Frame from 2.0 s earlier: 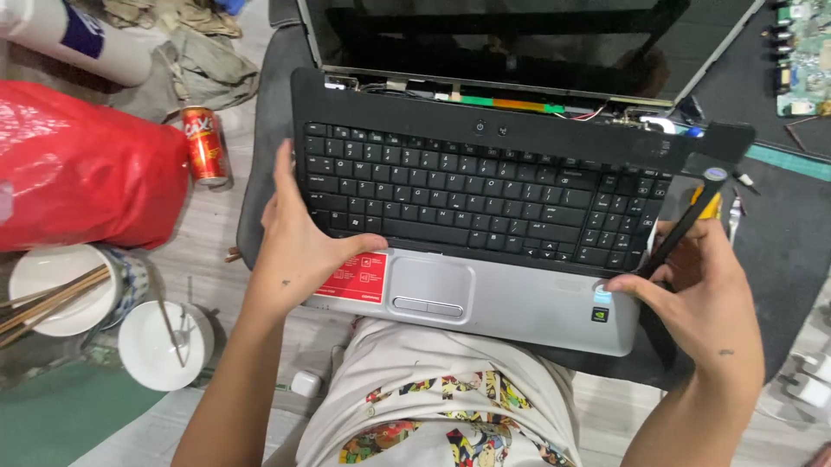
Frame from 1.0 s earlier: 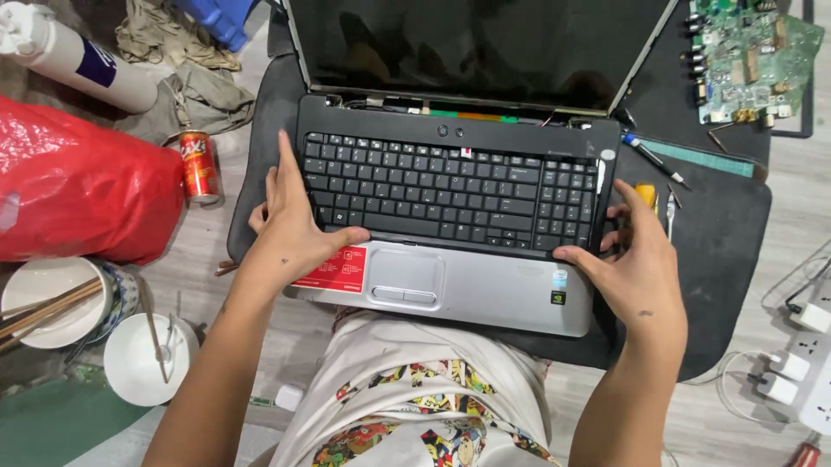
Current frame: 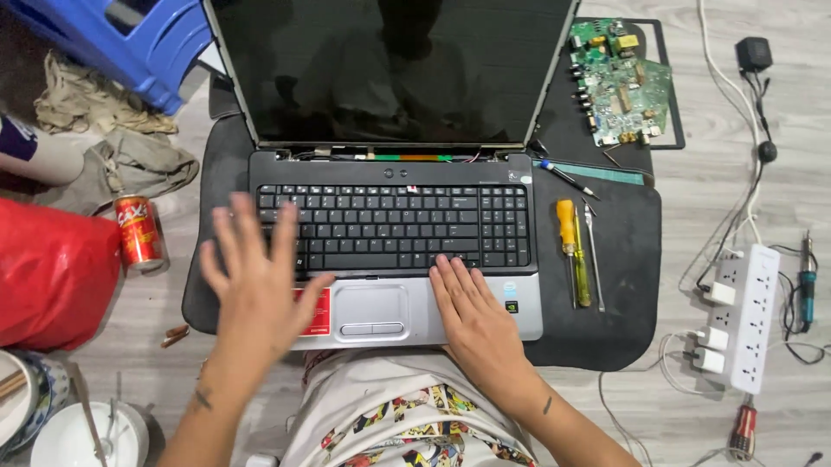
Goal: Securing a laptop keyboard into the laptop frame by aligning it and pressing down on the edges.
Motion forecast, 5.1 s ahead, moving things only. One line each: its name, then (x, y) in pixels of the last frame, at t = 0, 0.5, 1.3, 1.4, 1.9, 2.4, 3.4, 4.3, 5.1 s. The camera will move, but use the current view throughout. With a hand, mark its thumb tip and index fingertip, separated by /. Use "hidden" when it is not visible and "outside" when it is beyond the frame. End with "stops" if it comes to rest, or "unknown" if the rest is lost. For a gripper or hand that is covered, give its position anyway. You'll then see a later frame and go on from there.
left hand: (331, 272)/(286, 202) (469, 314)/(482, 276) (468, 311)/(484, 275) (466, 312)/(483, 276) (467, 311)/(486, 275) (478, 313)/(498, 269) (490, 307)/(506, 268) (497, 313)/(514, 273) (495, 311)/(513, 271)
right hand: (468, 315)/(433, 271) (523, 265)/(541, 235) (527, 274)/(545, 244) (528, 274)/(555, 251) (529, 271)/(552, 251) (523, 263)/(558, 255) (527, 260)/(539, 220) (526, 266)/(559, 245) (526, 240)/(550, 258)

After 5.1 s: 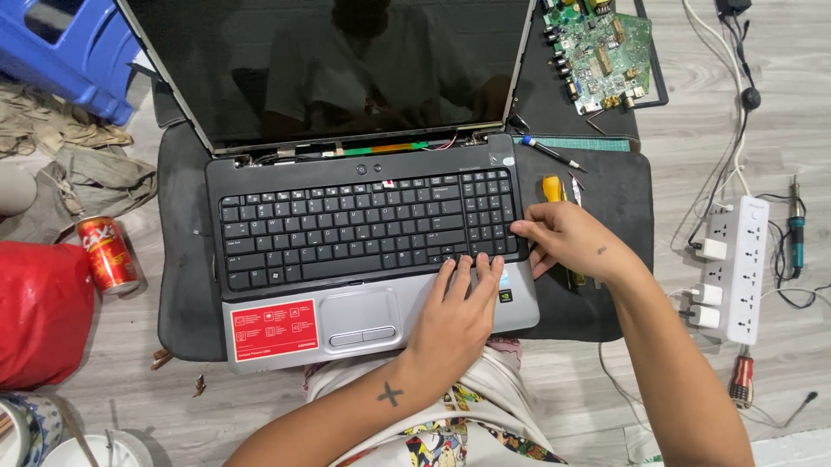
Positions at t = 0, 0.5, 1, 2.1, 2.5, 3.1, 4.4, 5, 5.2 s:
left hand: (485, 303)/(499, 261) (482, 301)/(497, 264) (441, 344)/(427, 269) (229, 241)/(170, 206) (233, 233)/(196, 201) (223, 246)/(193, 208) (404, 353)/(370, 279) (408, 353)/(384, 268) (406, 318)/(384, 267)
right hand: (511, 225)/(536, 242) (512, 248)/(512, 240) (503, 257)/(518, 226) (388, 276)/(390, 274) (392, 277)/(386, 271) (359, 341)/(375, 277) (420, 322)/(426, 269) (419, 347)/(415, 267) (425, 321)/(416, 259)

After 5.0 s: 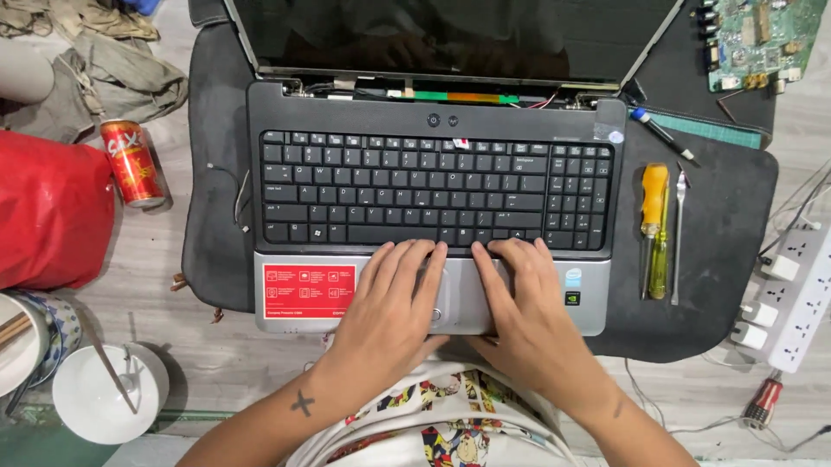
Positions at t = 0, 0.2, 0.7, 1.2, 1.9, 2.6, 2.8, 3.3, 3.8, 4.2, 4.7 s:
black keyboard bezel frame: (454, 123) (454, 120) (455, 119) (455, 116) (457, 117) (457, 117) (459, 117) (478, 116) stops
left hand: (448, 339)/(442, 247) (462, 312)/(441, 245) (437, 256)/(433, 257) (422, 244)/(431, 239) (442, 250)/(441, 244) (310, 135)/(250, 63) (452, 155)/(460, 77) (459, 138)/(465, 106) (456, 144)/(470, 103) (454, 172)/(466, 110) (459, 155)/(456, 118)
right hand: (460, 334)/(477, 250) (479, 315)/(483, 245) (489, 254)/(486, 245) (490, 246)/(495, 253) (614, 162)/(633, 104) (623, 160)/(650, 108) stops

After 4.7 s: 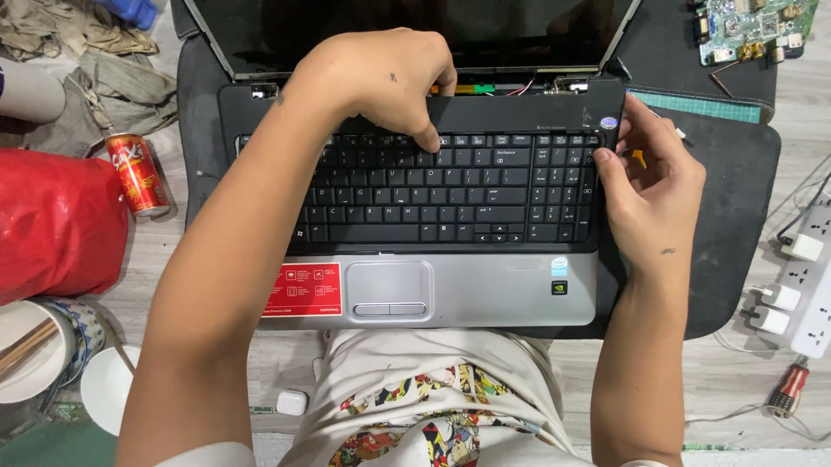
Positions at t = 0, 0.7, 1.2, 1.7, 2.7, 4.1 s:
black keyboard bezel frame: (449, 114) (447, 113) (447, 111) (448, 111) (451, 142) (421, 114)
left hand: (432, 151)/(428, 114) (427, 147)/(428, 122) (431, 150)/(433, 117) (432, 137)/(448, 102) (201, 180)/(153, 137) (219, 156)/(211, 109)
right hand: (602, 151)/(625, 97) (607, 147)/(632, 94) (606, 147)/(631, 99) (606, 144)/(630, 96) (640, 193)/(658, 182) (597, 189)/(604, 140)

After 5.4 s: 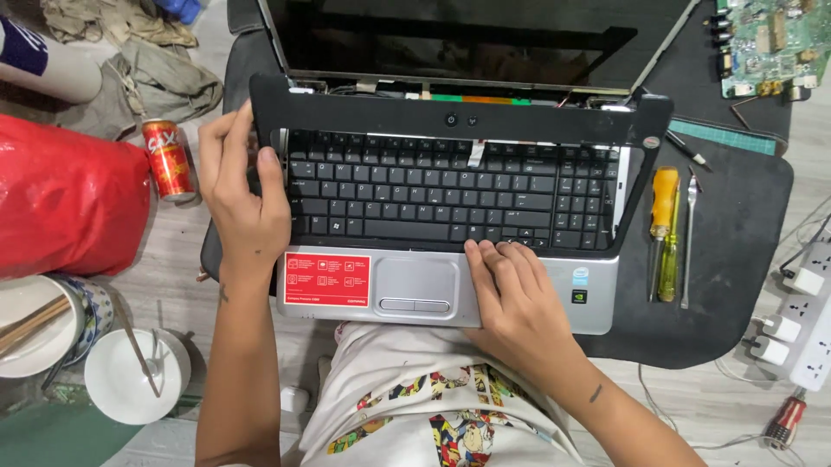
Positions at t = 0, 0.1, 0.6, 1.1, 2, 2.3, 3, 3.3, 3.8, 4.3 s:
black keyboard bezel frame: (474, 122) (475, 121) (476, 125) (500, 132) (499, 133) (499, 132) (490, 132) (496, 129) (486, 123) (497, 127)
left hand: (259, 145)/(247, 98) (261, 142)/(249, 96) (537, 208)/(572, 146) (615, 225)/(652, 161) (620, 247)/(614, 205) (621, 247)/(644, 180) (612, 229)/(631, 179) (614, 236)/(639, 181) (602, 234)/(635, 195) (604, 236)/(629, 208)
right hand: (465, 292)/(465, 244) (473, 291)/(465, 245) (489, 300)/(474, 253) (501, 292)/(484, 262) (498, 301)/(488, 271) (503, 295)/(488, 274) (491, 299)/(480, 251) (485, 292)/(483, 249) (571, 292)/(621, 250) (535, 331)/(587, 259)

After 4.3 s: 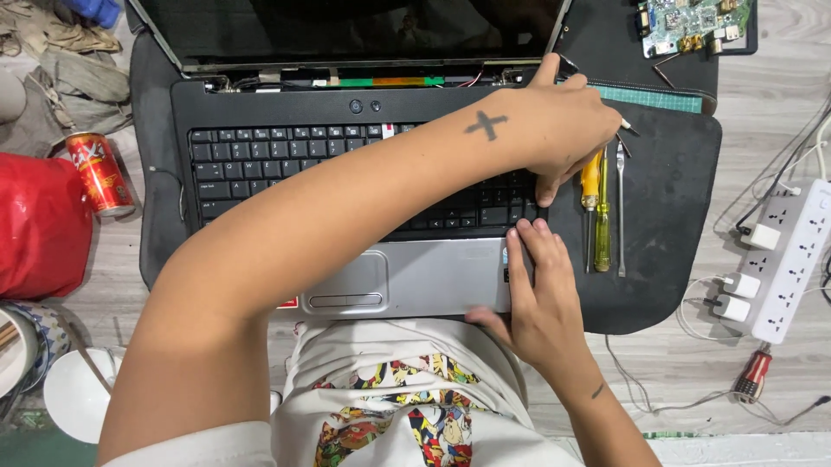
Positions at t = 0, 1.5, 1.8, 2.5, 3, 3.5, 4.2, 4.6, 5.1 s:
black keyboard bezel frame: (379, 108) (350, 115) (350, 115) (370, 109) (385, 106) stops
left hand: (531, 211)/(552, 180) (452, 120)/(466, 110) (235, 167)/(187, 99) (392, 145)/(368, 102) (368, 129)/(384, 84) (377, 132)/(368, 131) (367, 140)/(379, 105) (390, 128)/(346, 106) (383, 128)/(371, 120)
right hand: (464, 314)/(510, 236) (494, 310)/(507, 234) (474, 316)/(501, 236) (472, 311)/(500, 233) stops

